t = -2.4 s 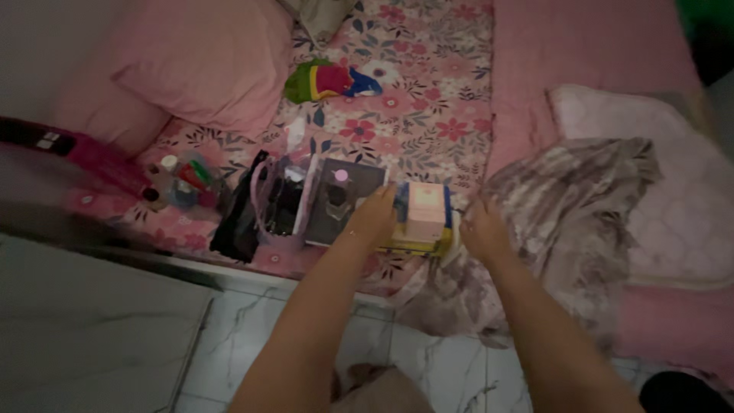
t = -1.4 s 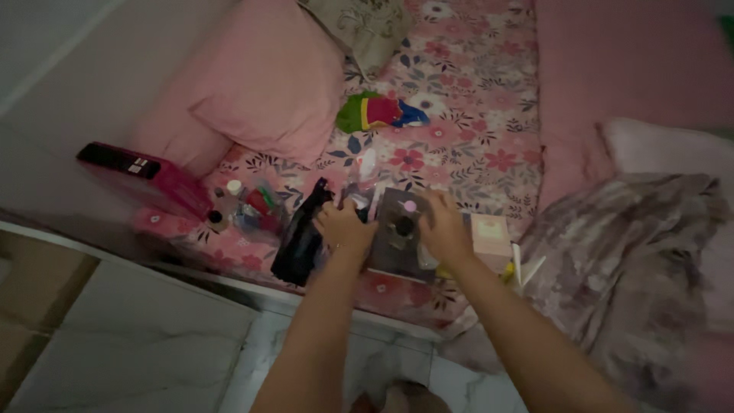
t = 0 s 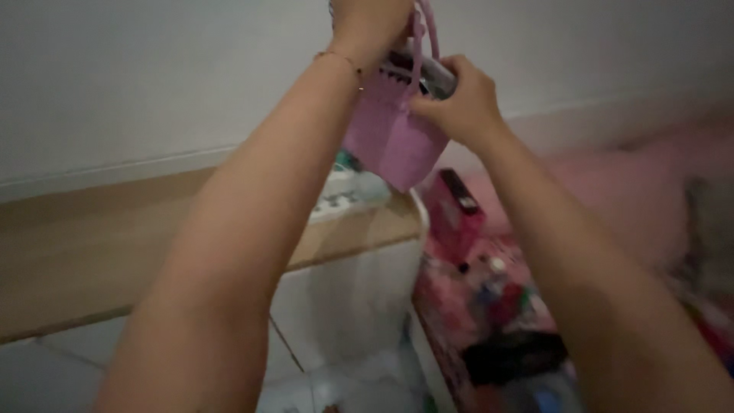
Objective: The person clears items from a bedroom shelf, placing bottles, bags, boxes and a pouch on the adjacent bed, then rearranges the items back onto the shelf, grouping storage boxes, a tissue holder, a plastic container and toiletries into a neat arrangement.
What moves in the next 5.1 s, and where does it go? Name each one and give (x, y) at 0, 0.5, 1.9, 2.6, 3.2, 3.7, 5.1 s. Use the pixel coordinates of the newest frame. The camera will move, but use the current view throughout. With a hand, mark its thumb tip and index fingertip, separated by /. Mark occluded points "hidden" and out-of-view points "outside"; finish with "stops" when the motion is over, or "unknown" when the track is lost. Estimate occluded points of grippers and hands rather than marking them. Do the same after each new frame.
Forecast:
pink plastic basket with handles: (393, 126) (203, 87) (232, 162) (231, 113) stops
pink shaver box with black remote: (455, 216) (455, 216) (455, 216) (455, 216) (448, 238) (444, 241) (406, 37)
left hand: outside/(414, 17) (150, 105)/(120, 99) (237, 212)/(207, 175) (459, 214)/(488, 185) (449, 229)/(464, 229) (443, 230)/(452, 228) (367, 16)/outside
right hand: (416, 101)/(438, 66) (247, 64)/(241, 31) (286, 166)/(272, 111) (501, 206)/(510, 187) (448, 257)/(482, 237) (441, 267)/(468, 255) (467, 11)/outside

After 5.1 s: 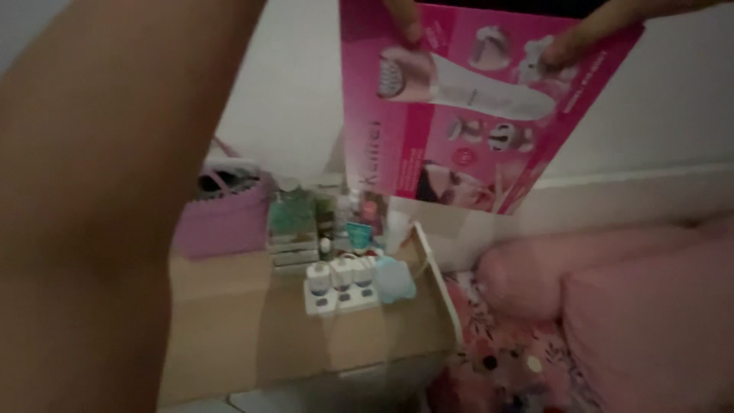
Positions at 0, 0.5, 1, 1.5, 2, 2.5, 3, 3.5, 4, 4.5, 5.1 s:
pink plastic basket with handles: (224, 212) (224, 212) (224, 212) (224, 212) (224, 212) (224, 212) (224, 212) (224, 212) (224, 212) (224, 212) (205, 223)
pink shaver box with black remote: (464, 103) (326, 90) (314, 107) (325, 114) (325, 132) (322, 140) (325, 151) (323, 163) (330, 168) (323, 160) (323, 160)
left hand: (409, 61)/(392, 35) (287, 55)/(276, 6) (289, 88)/(284, 35) (299, 95)/(295, 51) (300, 119)/(300, 78) (298, 133)/(298, 94) (302, 144)/(300, 110) (300, 170)/(300, 133) (309, 173)/(307, 142) (302, 175)/(286, 106) (182, 209)/(133, 178)
right hand: (535, 72)/(544, 23) (382, 77)/(374, 30) (374, 97)/(356, 57) (389, 103)/(372, 60) (382, 122)/(365, 81) (380, 134)/(361, 94) (382, 146)/(359, 111) (378, 167)/(355, 132) (383, 172)/(358, 138) (355, 171)/(336, 119) (272, 212)/(266, 187)

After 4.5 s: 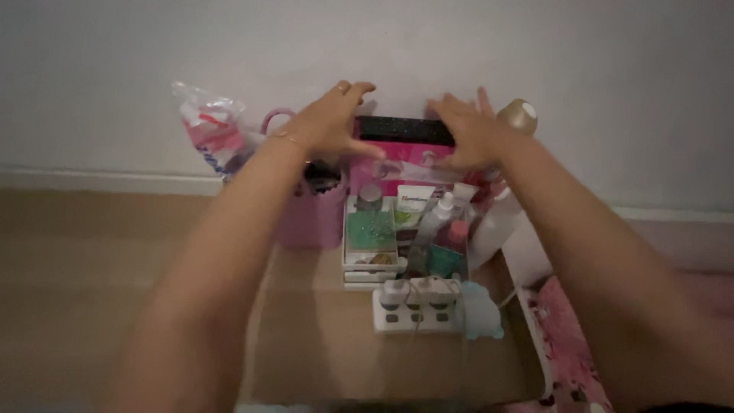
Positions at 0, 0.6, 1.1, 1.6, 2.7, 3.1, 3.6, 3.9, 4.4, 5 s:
pink plastic basket with handles: (312, 209) (300, 202) (307, 196) (301, 190) (285, 189) stops
white lotion pump bottle: (493, 229) (493, 229) (493, 229) (493, 229) (488, 216) (490, 213) (492, 211) (491, 218) stops
left hand: (378, 163)/(373, 87) (259, 181)/(219, 145) (306, 214)/(258, 170) (309, 216)/(247, 167) (328, 215)/(352, 215) (329, 215)/(351, 216) (331, 207)/(354, 206) (316, 206)/(341, 208) (351, 260)/(339, 240) (375, 277)/(370, 260)
right hand: (433, 164)/(423, 105) (341, 196)/(340, 169) (348, 182)/(341, 166) (365, 195)/(355, 169) (464, 221)/(507, 180) (460, 215)/(517, 188) (463, 214)/(520, 184) (469, 231)/(530, 178) (519, 294)/(544, 267) (476, 284)/(477, 252)

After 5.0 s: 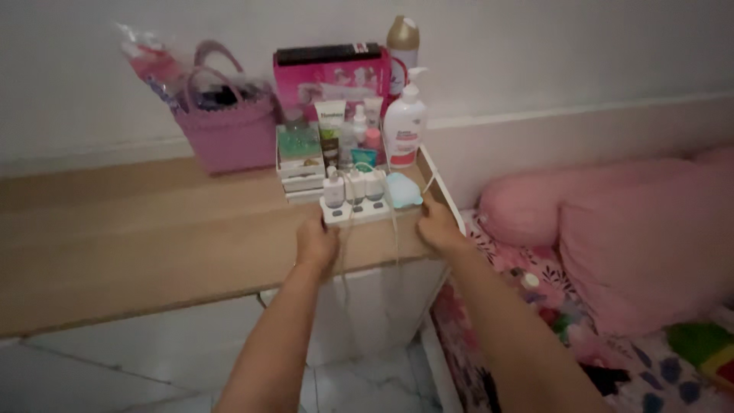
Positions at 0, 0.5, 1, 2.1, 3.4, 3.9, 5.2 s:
small translucent plastic container: hidden hidden outside outside (413, 166) (404, 180) (406, 163)
left hand: (336, 228)/(329, 215) (314, 228)/(307, 218) (390, 263)/(394, 226) outside (400, 181)/(400, 161) (388, 190)/(393, 174) (475, 325)/(475, 321)
right hand: (425, 219)/(422, 191) (405, 228)/(404, 205) (439, 300)/(452, 263) outside (421, 182)/(417, 156) (416, 191)/(415, 173) (527, 382)/(535, 381)

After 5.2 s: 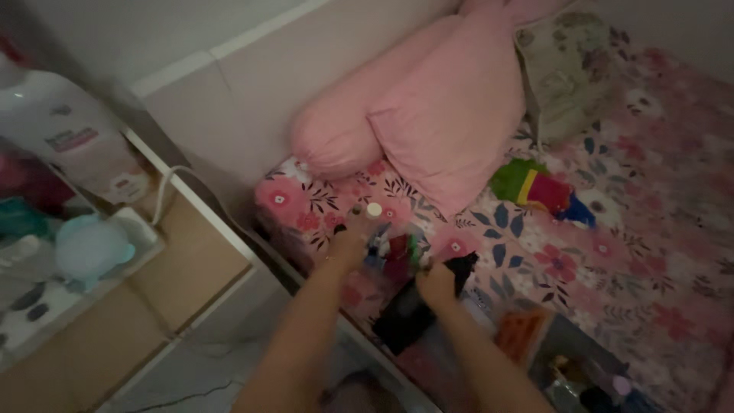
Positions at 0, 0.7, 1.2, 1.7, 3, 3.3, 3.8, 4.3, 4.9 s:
clear holder with toothbrushes and scissors: (393, 252) (398, 246) (316, 122) outside outside outside outside stops
left hand: (361, 249)/(360, 245) (368, 246)/(376, 224) (280, 96)/(270, 98) outside outside (3, 264)/outside outside (289, 189)/(279, 129) (468, 343)/(472, 332)
right hand: (420, 269)/(425, 263) (425, 252)/(427, 251) (349, 72)/(360, 72) outside (86, 209)/(98, 191) (78, 188)/(80, 172) (76, 182)/(58, 163) (335, 167)/(331, 143) (508, 388)/(508, 377)

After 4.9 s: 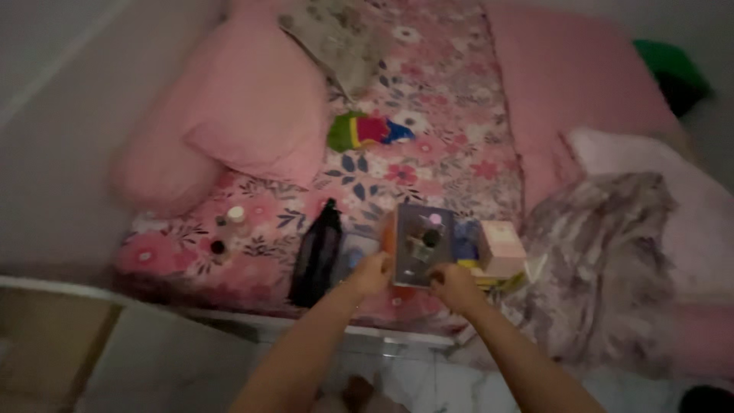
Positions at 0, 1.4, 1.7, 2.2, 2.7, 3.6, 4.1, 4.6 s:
black mesh pouch: (317, 255) (300, 270) (254, 369) outside outside hidden hidden hidden
left hand: (393, 272)/(392, 262) (292, 274)/(292, 273) (234, 364)/(232, 358) outside unknown
right hand: (433, 282)/(430, 275) (332, 223)/(306, 214) (256, 275)/(244, 281) outside unknown

